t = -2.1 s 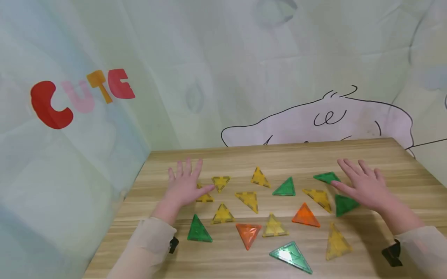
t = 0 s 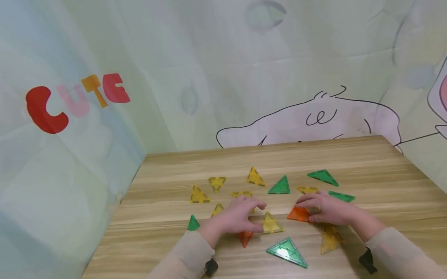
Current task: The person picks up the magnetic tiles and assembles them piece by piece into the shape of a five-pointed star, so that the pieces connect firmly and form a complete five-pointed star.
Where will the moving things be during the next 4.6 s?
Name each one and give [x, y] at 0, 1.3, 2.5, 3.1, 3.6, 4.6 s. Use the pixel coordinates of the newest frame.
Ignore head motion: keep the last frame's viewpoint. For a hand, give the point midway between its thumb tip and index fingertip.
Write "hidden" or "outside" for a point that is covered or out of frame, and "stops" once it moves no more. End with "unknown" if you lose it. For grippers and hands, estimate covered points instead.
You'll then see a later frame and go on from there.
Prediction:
yellow equilateral triangle tile: [270, 224] [274, 218] [269, 218] [260, 223] [247, 226] [246, 227]
orange triangle tile: [299, 214] [287, 214] [283, 216] [274, 220] [264, 224] [262, 224]
orange triangle tile: [245, 236] [245, 236] [244, 232] [248, 238] [240, 244] [239, 245]
green triangle tile: [287, 251] [287, 251] [287, 251] [287, 251] [287, 251] [290, 239]
left hand: [256, 216] [260, 213] [235, 223] [234, 227] [233, 225] [239, 231]
right hand: [292, 211] [281, 214] [269, 216] [260, 219] [253, 221] [281, 233]

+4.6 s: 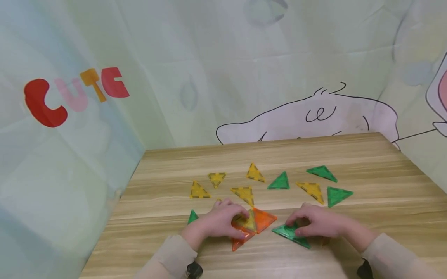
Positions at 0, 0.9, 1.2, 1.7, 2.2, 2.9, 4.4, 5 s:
yellow equilateral triangle tile: [247, 222] [244, 228] [244, 227] [246, 228] [256, 223] [266, 223] [250, 224] [248, 223]
orange triangle tile: [263, 219] [258, 225] [259, 225] [260, 227] [270, 234] [279, 239] [263, 233] [261, 232]
orange triangle tile: [240, 240] [239, 246] [238, 245] [239, 244] [248, 235] [252, 226] [237, 231] [235, 231]
yellow equilateral triangle tile: [218, 202] [218, 202] [218, 202] [218, 212] [220, 212] [228, 236] [234, 251] [232, 250]
green triangle tile: [291, 233] [288, 206] stops
left hand: [239, 226] [233, 232] [224, 220] [215, 215] [216, 215] [224, 236] [230, 230] [226, 231]
right hand: [281, 228] [278, 204] [264, 212] [251, 230] [255, 231] [259, 224] [256, 226] [254, 226]

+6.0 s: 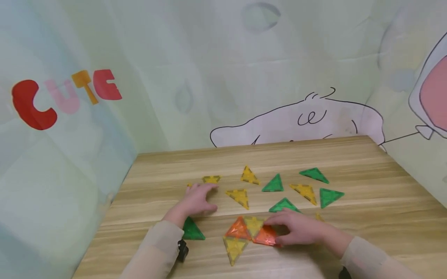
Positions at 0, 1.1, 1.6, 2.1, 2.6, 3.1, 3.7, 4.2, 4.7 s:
yellow equilateral triangle tile: [253, 225] hidden [259, 224] [270, 227] [272, 230] [273, 231] [271, 231] [271, 231] [275, 231]
orange triangle tile: [265, 236] hidden [271, 237] [279, 247] [280, 250] stops
orange triangle tile: [238, 229] hidden [246, 227] [256, 223] [263, 220] stops
yellow equilateral triangle tile: [234, 249] hidden [240, 246] [245, 235] [251, 226] stops
yellow equilateral triangle tile: [211, 180] [218, 207] [220, 211] [219, 219] [221, 222] [226, 236] [225, 240] [233, 247] [243, 249]
left hand: [210, 195] [211, 222] [212, 217] [212, 220] [214, 223] [219, 234] [217, 238] [224, 245] [232, 246]

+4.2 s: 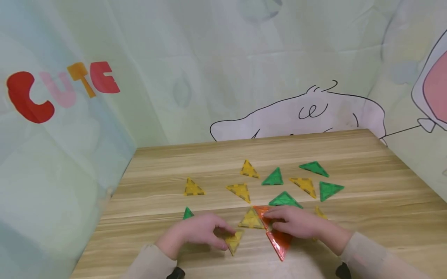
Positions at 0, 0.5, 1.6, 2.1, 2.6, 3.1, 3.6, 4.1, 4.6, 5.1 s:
yellow equilateral triangle tile: [271, 225] [274, 225] [266, 226] [265, 225] [265, 225] [263, 230] [262, 229] [247, 226] [238, 223] [233, 222]
orange triangle tile: [280, 243] [279, 244] [265, 243] [262, 242] [262, 242] [262, 248] [262, 247] [251, 242] [242, 238] [239, 232]
orange triangle tile: [263, 213] [265, 214] [257, 212] [256, 211] [256, 211] [252, 216] [250, 218] [238, 216] [229, 214] [227, 213]
yellow equilateral triangle tile: [251, 220] [251, 219] [243, 215] [242, 214] [242, 213] [241, 220] [237, 224] [225, 226] [217, 226] [215, 223]
yellow equilateral triangle tile: [233, 240] [243, 242] [240, 239] [243, 238] [245, 241] [245, 249] [245, 252] [236, 251] [230, 249] [229, 245]
left hand: [224, 238] [232, 239] [227, 236] [226, 241] [226, 242] [227, 228] [226, 227] [221, 223] [215, 220] [212, 220]
right hand: [258, 218] [265, 220] [259, 224] [256, 223] [257, 224] [256, 227] [253, 229] [242, 227] [233, 225] [226, 224]

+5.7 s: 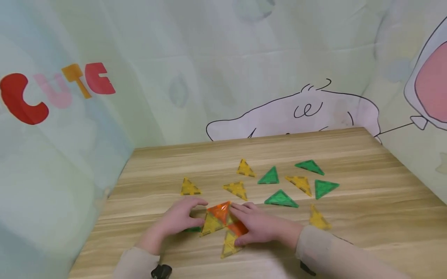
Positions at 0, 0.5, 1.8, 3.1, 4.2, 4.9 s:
yellow equilateral triangle tile: [230, 220] hidden [201, 224] [182, 222] stops
orange triangle tile: [237, 229] [237, 230] [212, 236] [193, 229] stops
orange triangle tile: [221, 212] [220, 213] [187, 227] [168, 228] stops
yellow equilateral triangle tile: [211, 225] [210, 228] [182, 248] [161, 250] stops
yellow equilateral triangle tile: [230, 245] [231, 247] [209, 255] [191, 251] stops
green triangle tile: [195, 229] [186, 218] [189, 204] [190, 205] [215, 206] [214, 202]
yellow right triangle tile: [237, 189] [237, 189] [237, 189] [237, 189] [227, 198] [227, 201]
left hand: [200, 213] [176, 213] [178, 201] [179, 200] [211, 201] [192, 185]
right hand: [222, 223] [219, 230] [203, 236] [213, 207] [223, 203] [229, 179]

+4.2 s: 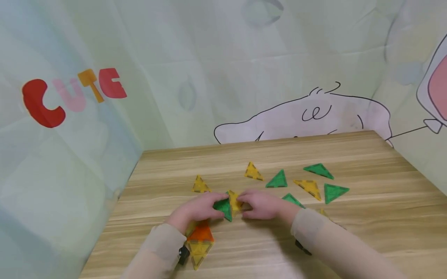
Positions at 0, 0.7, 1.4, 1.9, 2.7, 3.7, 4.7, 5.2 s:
yellow right triangle tile: [200, 185] [202, 186] [206, 183] [215, 180] [221, 177] [226, 177] stops
yellow right triangle tile: [253, 172] [250, 169] [244, 176] [242, 177] [238, 180] [235, 176] stops
left hand: [219, 203] [200, 187] [200, 186] [209, 184] [214, 180] [218, 174] [263, 178] [269, 183]
right hand: [231, 205] [237, 182] [234, 180] [237, 179] [234, 176] [235, 171] [302, 169] [305, 171]

